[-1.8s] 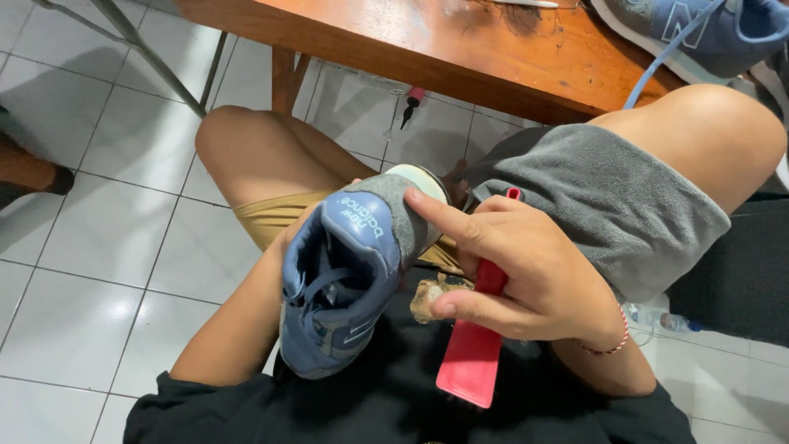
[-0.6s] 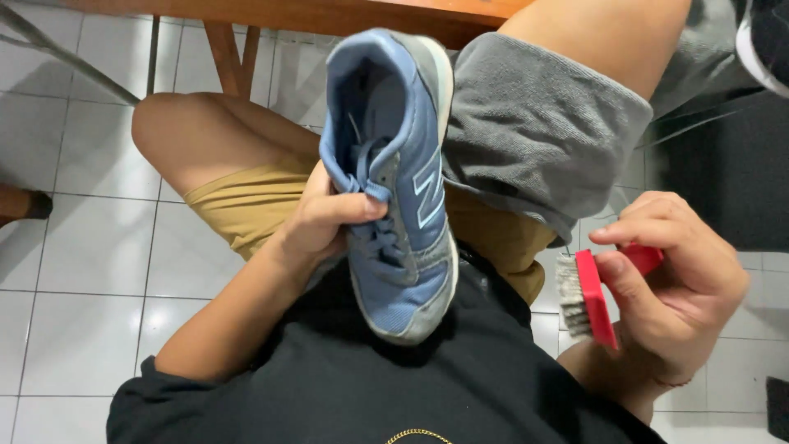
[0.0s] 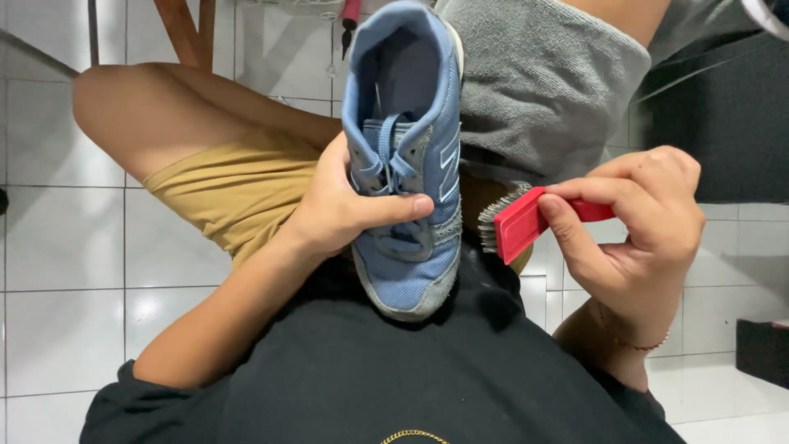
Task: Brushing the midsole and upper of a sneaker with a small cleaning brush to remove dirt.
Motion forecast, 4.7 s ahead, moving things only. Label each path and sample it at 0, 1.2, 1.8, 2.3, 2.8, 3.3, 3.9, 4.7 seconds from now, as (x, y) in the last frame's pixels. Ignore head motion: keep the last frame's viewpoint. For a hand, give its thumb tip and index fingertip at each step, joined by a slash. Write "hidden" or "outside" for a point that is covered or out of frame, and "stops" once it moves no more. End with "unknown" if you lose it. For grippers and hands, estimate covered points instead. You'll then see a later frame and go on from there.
blue and grey sneaker: (404, 166) (438, 140) (434, 140) (416, 159) (429, 167) (450, 169) (450, 168) (458, 170)
red cleaning brush: (549, 212) (588, 194) (555, 217) (608, 177) (559, 237) (612, 231) (630, 227) (603, 192)
left hand: (430, 211)/(415, 143) (472, 192)/(415, 96) (469, 190)/(417, 93) (434, 214)/(421, 155) (412, 226)/(434, 185) (438, 227)/(437, 159) (473, 227)/(440, 134) (475, 223)/(459, 148)
right hand: (543, 186)/(554, 198) (539, 180)/(569, 203) (533, 181)/(552, 196) (549, 180)/(570, 183) (533, 216)/(552, 220) (586, 214)/(602, 216) (601, 212)/(622, 206) (543, 189)/(563, 189)

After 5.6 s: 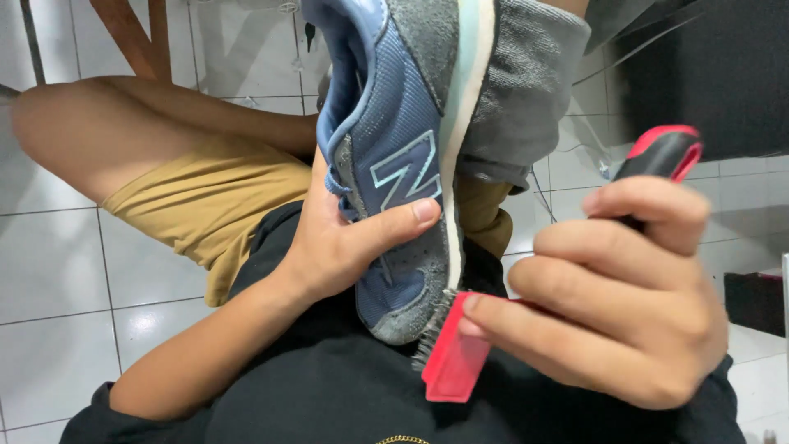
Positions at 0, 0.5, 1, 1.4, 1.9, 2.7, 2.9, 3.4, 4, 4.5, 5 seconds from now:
blue and grey sneaker: (394, 166) (374, 156) (370, 148) (365, 145) (364, 142) (351, 137) (353, 140) (333, 132) (292, 123) (245, 105) (194, 89)
red cleaning brush: (524, 277) (515, 182) (522, 172) (489, 217) (487, 170) (485, 215) (519, 181) (514, 166) (478, 216) (447, 219) (422, 217)
left hand: (431, 212)/(375, 94) (401, 183)/(360, 103) (392, 170)/(352, 94) (389, 163)/(356, 99) (389, 159)/(348, 93) (382, 159)/(329, 91) (385, 165)/(328, 89) (366, 159)/(321, 88) (334, 148)/(269, 80) (278, 105)/(197, 50) (218, 69)/(110, 32)
right hand: (479, 284)/(492, 276) (451, 222)/(482, 215) (452, 173)/(487, 184) (432, 207)/(465, 199) (435, 193)/(468, 192) (439, 203)/(459, 209) (452, 185)/(477, 192) (455, 155)/(480, 166) (444, 179)/(461, 187) (410, 181)/(427, 199) (380, 191)/(401, 207)

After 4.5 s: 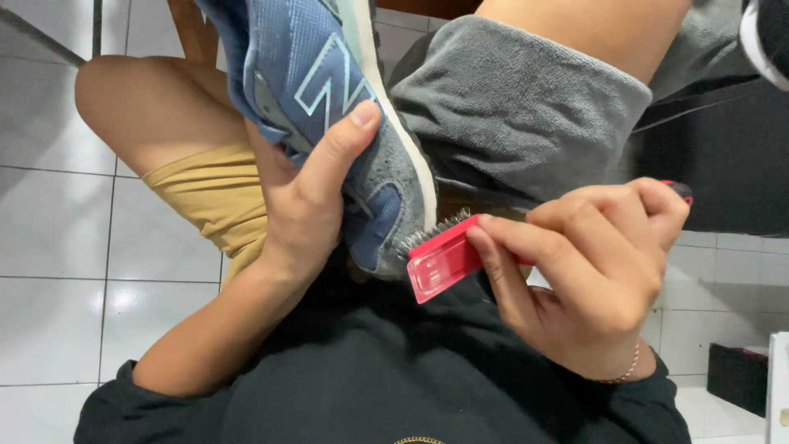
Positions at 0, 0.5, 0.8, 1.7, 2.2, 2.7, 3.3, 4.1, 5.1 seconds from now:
blue and grey sneaker: (335, 109) (296, 87) (291, 79) (279, 76) (297, 90) (334, 106) (330, 100) (321, 96) (346, 104)
red cleaning brush: (512, 243) (486, 237) (494, 193) (476, 248) (421, 264) (467, 249) (496, 174) (498, 167) (450, 259)
left hand: (369, 114)/(301, 52) (327, 74)/(234, 24) (326, 75)/(224, 19) (281, 44)/outside (305, 53)/(267, 15) (371, 109)/(288, 37) (372, 104)/(276, 43) (368, 101)/(252, 28) (378, 116)/(311, 51)
right hand: (483, 203)/(493, 222) (450, 207)/(465, 225) (460, 161)/(476, 184) (447, 216)/(460, 196) (380, 260)/(372, 189) (428, 232)/(454, 240) (430, 170)/(467, 190) (435, 157)/(469, 183) (423, 246)/(443, 242)

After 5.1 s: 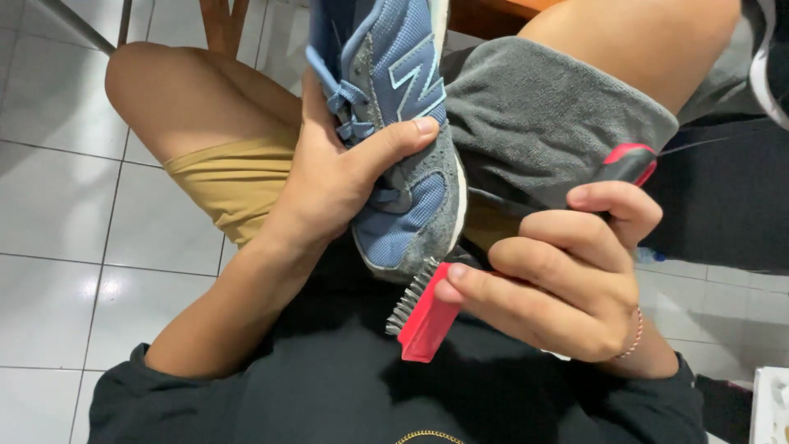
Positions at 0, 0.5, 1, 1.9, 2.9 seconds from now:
blue and grey sneaker: (392, 111) (394, 119) (370, 98) (358, 99) (324, 78)
red cleaning brush: (487, 265) (570, 171) (560, 193) (457, 295) (417, 242)
left hand: (425, 125)/(362, 58) (422, 131)/(368, 56) (420, 117)/(312, 24) (360, 89)/(369, 48) (299, 42)/(347, 42)
right hand: (461, 251)/(480, 249) (499, 186)/(530, 200) (495, 169)/(521, 193) (418, 294)/(424, 190) (378, 208)/(447, 108)

